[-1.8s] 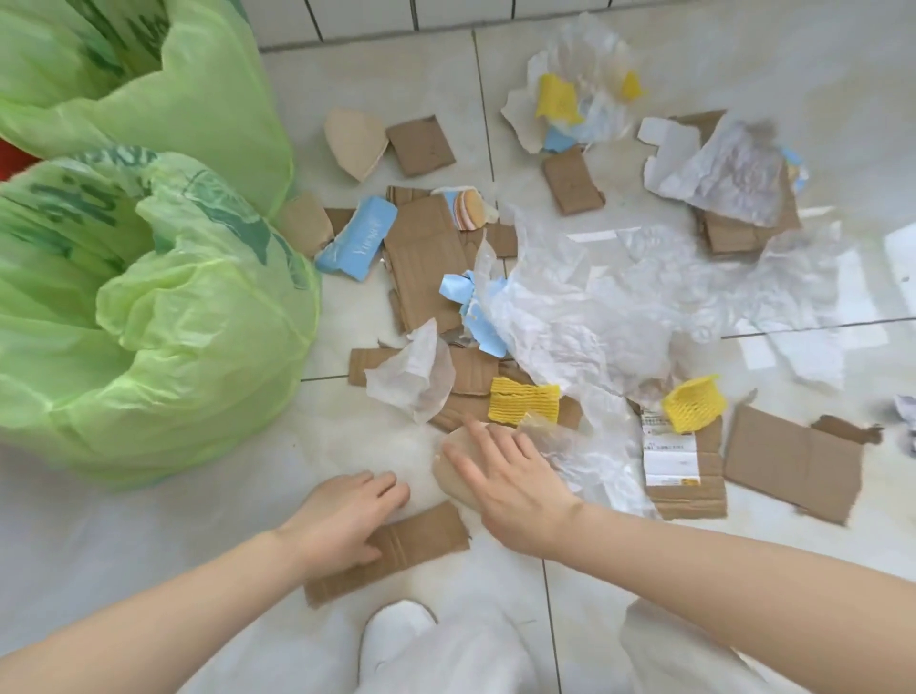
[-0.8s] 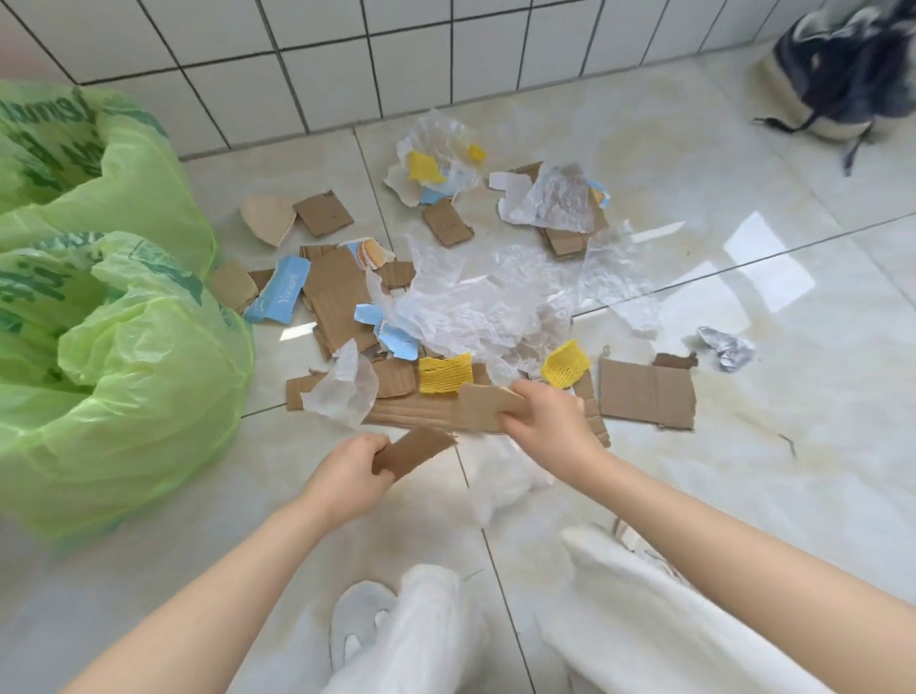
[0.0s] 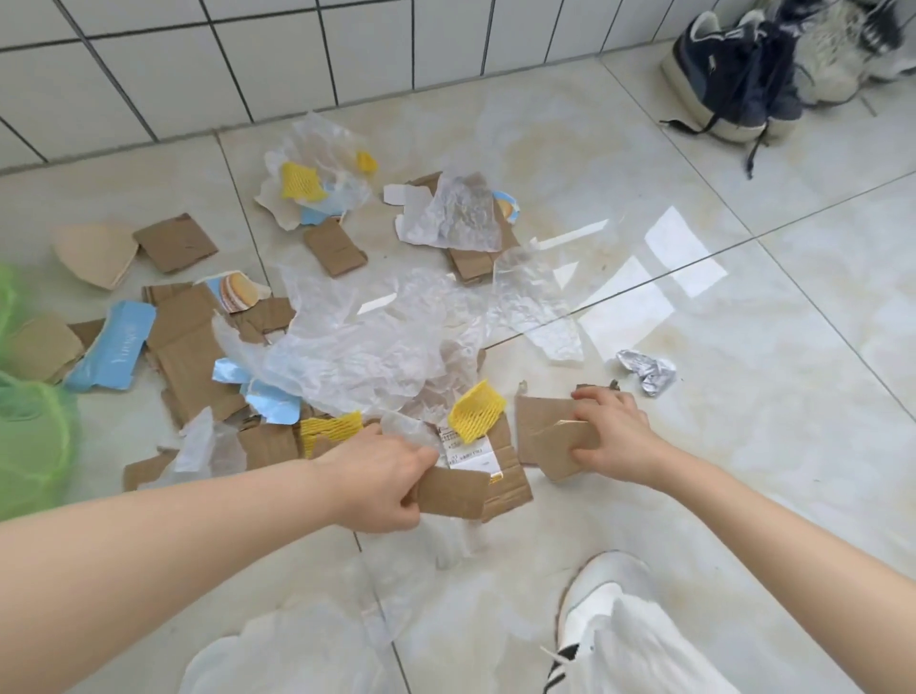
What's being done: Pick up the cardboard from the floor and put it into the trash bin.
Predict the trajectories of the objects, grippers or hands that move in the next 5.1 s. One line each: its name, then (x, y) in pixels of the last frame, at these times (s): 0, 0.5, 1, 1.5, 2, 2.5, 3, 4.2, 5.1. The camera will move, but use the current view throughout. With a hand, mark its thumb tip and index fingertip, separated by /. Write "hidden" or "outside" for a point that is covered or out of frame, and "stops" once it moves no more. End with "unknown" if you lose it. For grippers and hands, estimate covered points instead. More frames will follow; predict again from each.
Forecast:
narrow brown cardboard strip: (437, 491) (449, 489) (444, 481) (492, 452) (451, 450) (425, 390) (453, 351) (379, 395) outside
rounded beige cardboard piece: (563, 448) (548, 449) (562, 442) (612, 389) (611, 381) (555, 420) (544, 418) (444, 469) (223, 371)
torn brown cardboard rectangle: (551, 419) (583, 454) (593, 472) (623, 435) (622, 428) (582, 461) (576, 456) (478, 511) (268, 418)
cardboard with white label: (484, 461) (496, 481) (493, 475) (505, 423) (481, 454) (448, 404) (463, 369) (402, 410) (51, 361)
yellow foam net sleeve: (475, 411) (475, 411) (475, 411) (506, 397) (513, 412) (467, 403) stops
left hand: (421, 496)/(416, 473) (467, 479)/(477, 479) (484, 489)/(486, 486) (468, 440)/(479, 442) (470, 445)/(472, 433) (440, 388)/(439, 379) (456, 350)/(459, 349) (391, 393)/(384, 386) outside
right hand: (573, 452)/(567, 421) (554, 457)/(560, 415) (566, 454)/(585, 429) (608, 406)/(613, 395) (607, 395)/(608, 383) (554, 430)/(569, 416) (546, 428)/(564, 411) (447, 478)/(453, 454) (236, 376)/(229, 355)

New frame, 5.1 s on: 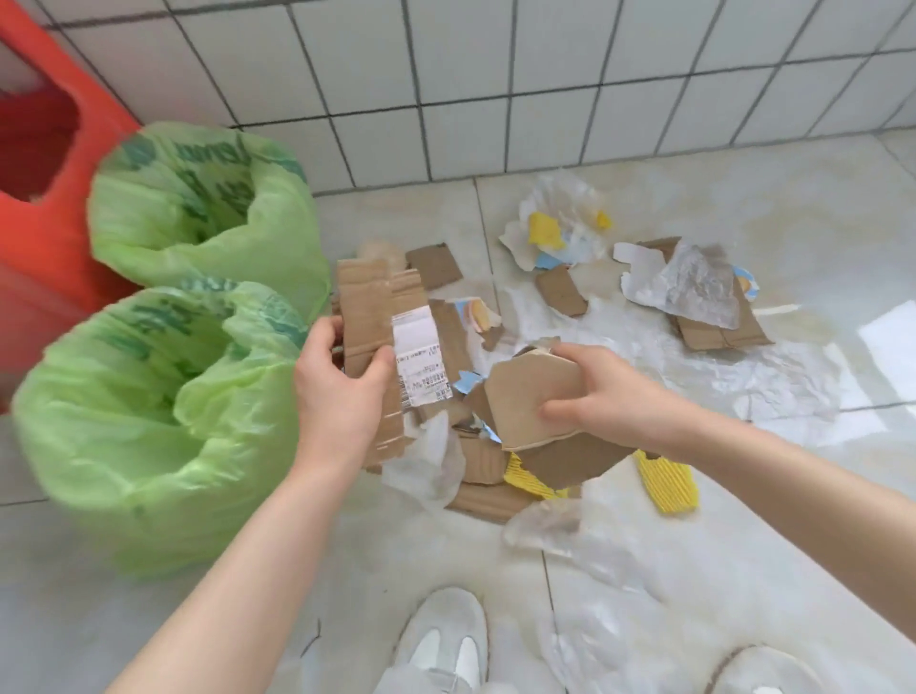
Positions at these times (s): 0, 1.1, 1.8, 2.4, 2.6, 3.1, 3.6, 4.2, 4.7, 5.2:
narrow brown cardboard strip: (369, 351) (183, 382) (192, 405) stops
cardboard with white label: (415, 358) (129, 378) (151, 394) (151, 394) (151, 394) (151, 394) hidden hidden hidden hidden
long brown cardboard strip: (472, 459) (472, 459) (472, 459) (472, 459) (441, 457) (476, 503) (481, 515) (493, 464) (497, 478) (474, 484)
wide creased cardboard piece: (498, 498) (498, 498) (498, 498) (498, 498) (525, 492) (572, 506) (576, 512) (595, 431) (672, 372) (614, 463)
left hand: (392, 347)/(376, 330) (179, 394)/(140, 366) (397, 419)/(407, 409) (475, 504)/(489, 477) (458, 500)/(458, 443) (483, 525)/(494, 474) (485, 525)/(483, 498) (505, 435)/(503, 440) (517, 455)/(503, 457) (475, 492)/(491, 478)
right hand: (542, 406)/(536, 386) (183, 367)/(205, 373) (476, 388)/(463, 383) (559, 515)/(555, 461) (547, 540)/(532, 469) (617, 489)/(615, 494) (589, 532)/(597, 468) (617, 432)/(643, 442) (700, 383)/(704, 398) (635, 445)/(632, 425)

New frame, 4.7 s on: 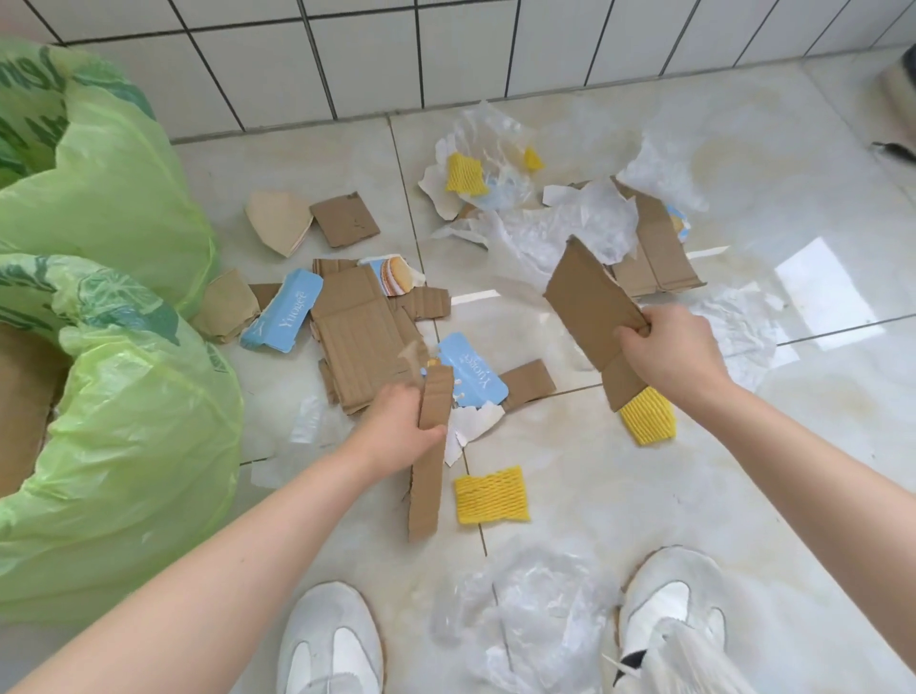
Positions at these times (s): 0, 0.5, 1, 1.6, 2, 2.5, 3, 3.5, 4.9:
long brown cardboard strip: (429, 451) (409, 453) (403, 452) (369, 438) (373, 393) (338, 381) (277, 361) outside outside
wide creased cardboard piece: (601, 321) (547, 423) (533, 458) (540, 468) (534, 389) (462, 400) (444, 343) (249, 335) outside
torn white and blue carton scrap: (471, 426) (471, 426) (426, 453) (402, 410) (399, 355) (355, 336) (280, 307) outside outside
small brown cardboard scrap: (525, 384) (525, 384) (514, 402) hidden hidden hidden hidden hidden hidden
left hand: (442, 427)/(427, 430) (401, 471)/(417, 455) (403, 463)/(418, 444) (401, 414)/(403, 411) (396, 365)/(395, 362) (349, 367)/(355, 353) (300, 349)/(305, 342) outside outside
right hand: (629, 330)/(633, 346) (567, 401)/(563, 381) (521, 446)/(524, 396) (528, 458)/(534, 421) (521, 376)/(534, 362) (453, 383)/(460, 361) (430, 322)/(433, 315) (204, 310)/(205, 246) outside/(2, 330)

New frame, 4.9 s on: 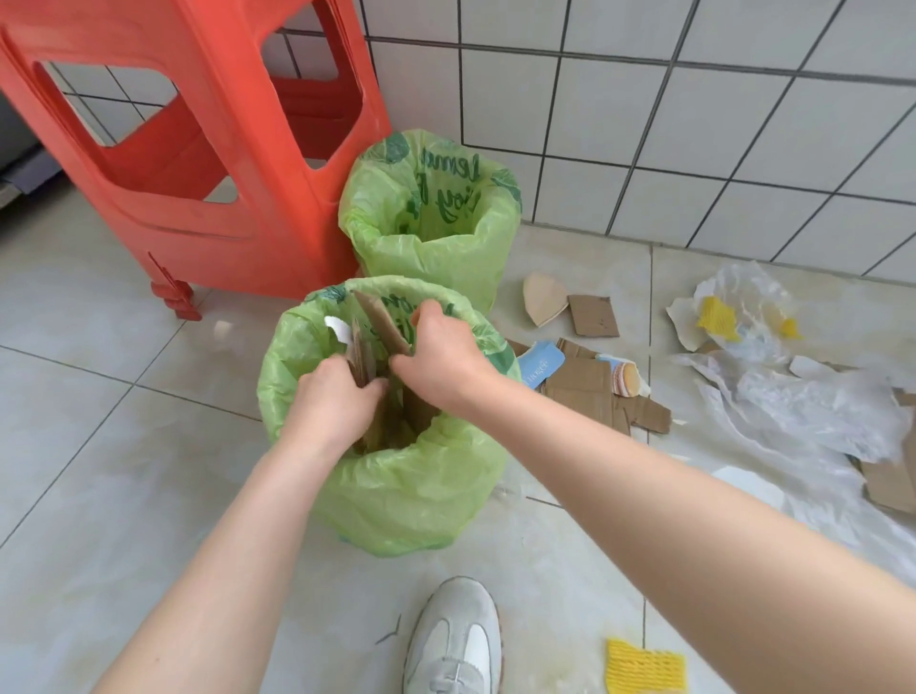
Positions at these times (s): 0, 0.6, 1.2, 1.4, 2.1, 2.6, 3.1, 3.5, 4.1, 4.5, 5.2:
torn white and blue carton scrap: (339, 329) (373, 425) hidden hidden hidden hidden hidden hidden hidden hidden hidden
blue carton piece with lettering: (538, 365) (538, 365) (538, 365) (531, 363) (563, 407) (613, 444) (628, 461) (627, 478) (601, 423) (552, 380) (565, 408)
carton scrap with burger picture: (621, 376) (621, 376) (621, 376) (624, 377) (642, 414) (728, 462) (692, 449) (684, 455) (730, 431) (683, 442) (619, 501)
large folded cardboard panel: (581, 389) (581, 389) (581, 389) (581, 389) (581, 389) (581, 389) (634, 469) (630, 479) (597, 416) (541, 377) (565, 402)
long folded cardboard flap: (640, 414) (640, 414) (640, 414) (640, 414) (640, 414) (640, 414) (685, 438) (683, 457) (703, 423) (655, 441) (612, 511)
left hand: (380, 377)/(362, 381) (526, 353)/(531, 338) (597, 408)/(574, 382) (579, 376)/(551, 346) (557, 431)/(539, 400) (635, 463)/(597, 450) (632, 460)/(605, 455) (617, 495)/(585, 428) (594, 426)/(588, 413) (545, 381)/(539, 374) (557, 408)/(526, 386)
right hand: (398, 354)/(420, 324) (577, 357)/(566, 344) (661, 398)/(659, 395) (638, 387)/(637, 363) (657, 430)/(654, 396) (752, 465)/(754, 464) (718, 452)/(718, 438) (705, 472)/(700, 427) (743, 445)/(739, 438) (690, 459)/(682, 446) (639, 499)/(632, 486)

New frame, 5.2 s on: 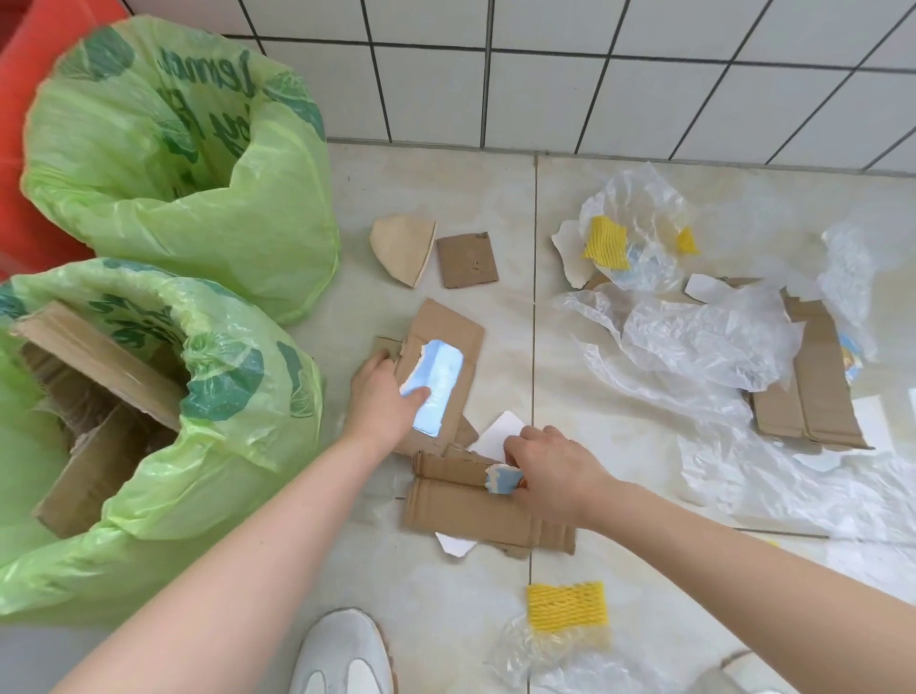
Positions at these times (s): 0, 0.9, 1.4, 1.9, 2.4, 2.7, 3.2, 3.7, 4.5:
blue carton piece with lettering: (432, 385) (436, 399) (434, 393) (385, 328) (349, 368) (367, 383) (401, 390) (374, 380) outside
carton scrap with burger picture: (502, 479) (507, 501) (513, 496) (558, 421) (545, 422) (503, 390) (492, 377) (516, 372) (70, 293)
large folded cardboard panel: (437, 375) (445, 396) (437, 385) (376, 300) (336, 350) (355, 365) (397, 369) (367, 361) outside
long folded cardboard flap: (487, 502) (490, 522) (503, 524) (498, 438) (504, 431) (473, 400) (483, 408) (481, 382) (60, 207)
curved beige cardboard piece: (385, 352) (398, 369) hidden hidden hidden hidden hidden hidden hidden
brown cardboard offcut: (508, 547) (523, 577) (516, 583) (485, 508) (431, 377) (431, 377) (449, 341) (404, 344) hidden
left hand: (424, 386)/(391, 361) (432, 402)/(404, 389) (424, 395)/(402, 380) (379, 339)/(346, 325) (344, 378)/(313, 357) (361, 392)/(330, 364) (392, 401)/(370, 370) (359, 389)/(354, 358) outside
right hand: (518, 480)/(514, 463) (509, 527)/(524, 473) (520, 518)/(521, 475) (550, 425)/(538, 429) (543, 430)/(539, 431) (498, 394)/(515, 389) (485, 403)/(524, 358) (516, 368)/(519, 363) (83, 262)/(58, 237)

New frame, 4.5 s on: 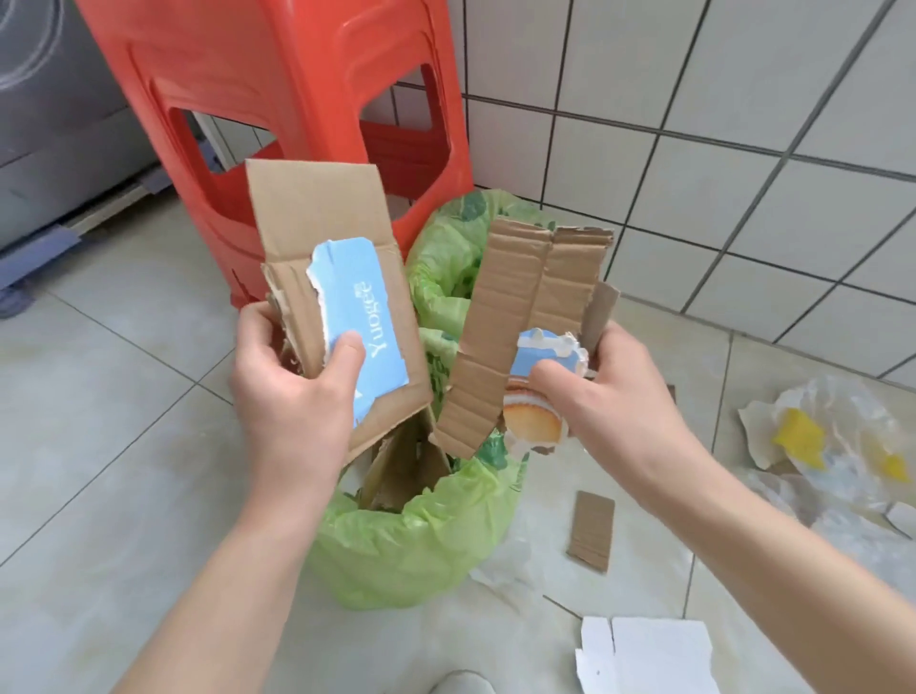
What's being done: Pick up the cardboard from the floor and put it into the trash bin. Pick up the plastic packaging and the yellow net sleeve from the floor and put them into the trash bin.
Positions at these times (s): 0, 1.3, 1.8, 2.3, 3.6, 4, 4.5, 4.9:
large folded cardboard panel: (338, 298) (394, 397) (424, 416) (424, 416) (424, 416) (424, 416) hidden hidden
long folded cardboard flap: (520, 326) (427, 424) (425, 425) (423, 426) hidden hidden hidden hidden
small brown cardboard rectangle: (591, 531) (591, 531) (591, 531) (591, 531) (615, 493) (619, 393) (614, 363) (609, 370)
torn white card: (647, 657) (647, 657) (647, 657) (647, 657) (709, 585) (714, 435) (684, 382) (664, 391)
brown cardboard square: (653, 403) (653, 403) (653, 403) (653, 403) (653, 403) (653, 403) (653, 403) (632, 416)
left hand: (346, 334)/(317, 314) (401, 403)/(383, 373) (450, 402)/(450, 352) (622, 609)/(632, 589) (603, 512)/(608, 452) (625, 402)/(591, 361) (601, 366)/(601, 353) (595, 379)/(599, 350)
right hand: (542, 366)/(534, 349) (420, 378)/(452, 347) (573, 434)/(566, 412) (683, 675)/(678, 621) (695, 587)/(708, 578) (701, 448)/(704, 432) (672, 393)/(684, 387) (647, 415)/(669, 381)

